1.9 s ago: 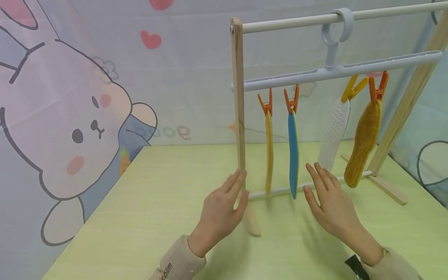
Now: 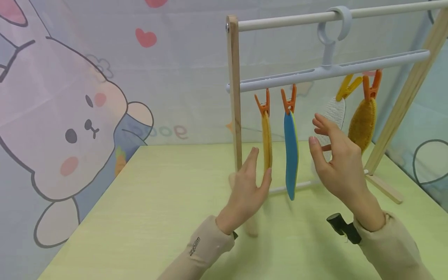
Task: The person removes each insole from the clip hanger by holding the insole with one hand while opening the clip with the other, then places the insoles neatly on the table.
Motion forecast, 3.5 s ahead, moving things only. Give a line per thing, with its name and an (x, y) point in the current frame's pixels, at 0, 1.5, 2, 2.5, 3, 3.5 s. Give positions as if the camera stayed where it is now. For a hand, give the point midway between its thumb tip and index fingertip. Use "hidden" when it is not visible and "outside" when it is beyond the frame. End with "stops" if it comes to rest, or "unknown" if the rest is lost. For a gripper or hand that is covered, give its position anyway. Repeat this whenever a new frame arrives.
left hand: (260, 158) (262, 148) (265, 154) (266, 159) stops
right hand: (306, 128) (263, 103) (261, 100) (260, 101) (257, 101) (262, 102)

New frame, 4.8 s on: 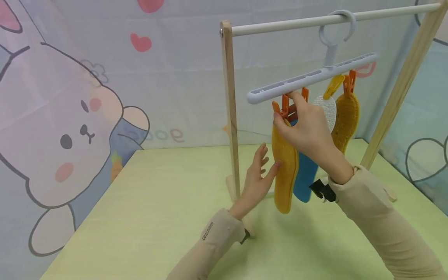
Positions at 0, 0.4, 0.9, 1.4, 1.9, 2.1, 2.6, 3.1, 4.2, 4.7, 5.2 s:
yellow fleece insole: (285, 163) (291, 166) (293, 169) (288, 170) (289, 171) (287, 172) (284, 173) (281, 177) (267, 187) (248, 185) (226, 170)
left hand: (268, 151) (276, 153) (280, 158) (277, 163) (277, 163) (275, 164) (271, 165) (269, 167) (256, 177) (239, 175) (217, 166)

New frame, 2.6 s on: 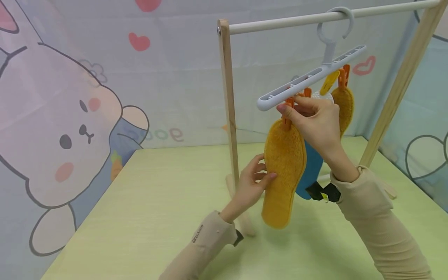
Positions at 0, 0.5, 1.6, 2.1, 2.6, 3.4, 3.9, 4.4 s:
yellow fleece insole: (283, 172) (281, 176) (266, 186) (247, 184) (226, 170) (194, 160) (193, 170) (193, 180)
left hand: (271, 164) (268, 166) (255, 176) (238, 174) (216, 165) (186, 157) (186, 160) (187, 168)
right hand: (276, 106) (278, 104) (274, 107) (272, 105) (274, 110) (281, 119) (296, 127) (314, 127)

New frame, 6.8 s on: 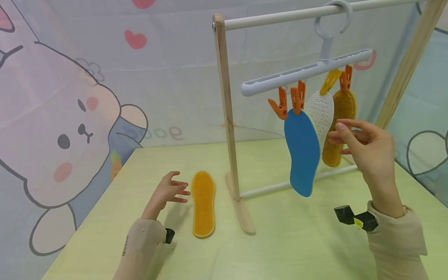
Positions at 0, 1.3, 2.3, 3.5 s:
left hand: (184, 175) (221, 161) (268, 144) (283, 142)
right hand: (328, 126) (324, 125) (305, 97) (287, 90)

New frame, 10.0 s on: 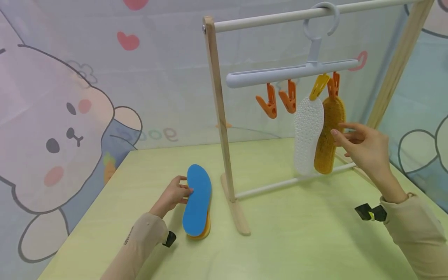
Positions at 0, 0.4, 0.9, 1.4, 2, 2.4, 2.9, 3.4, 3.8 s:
left hand: (191, 181) (188, 183) (187, 185) (184, 189) (190, 184) (205, 185) (233, 192) (255, 186) (269, 184)
right hand: (326, 130) (325, 132) (326, 134) (325, 134) (323, 130) (322, 124) (318, 112) (313, 97) (309, 92)

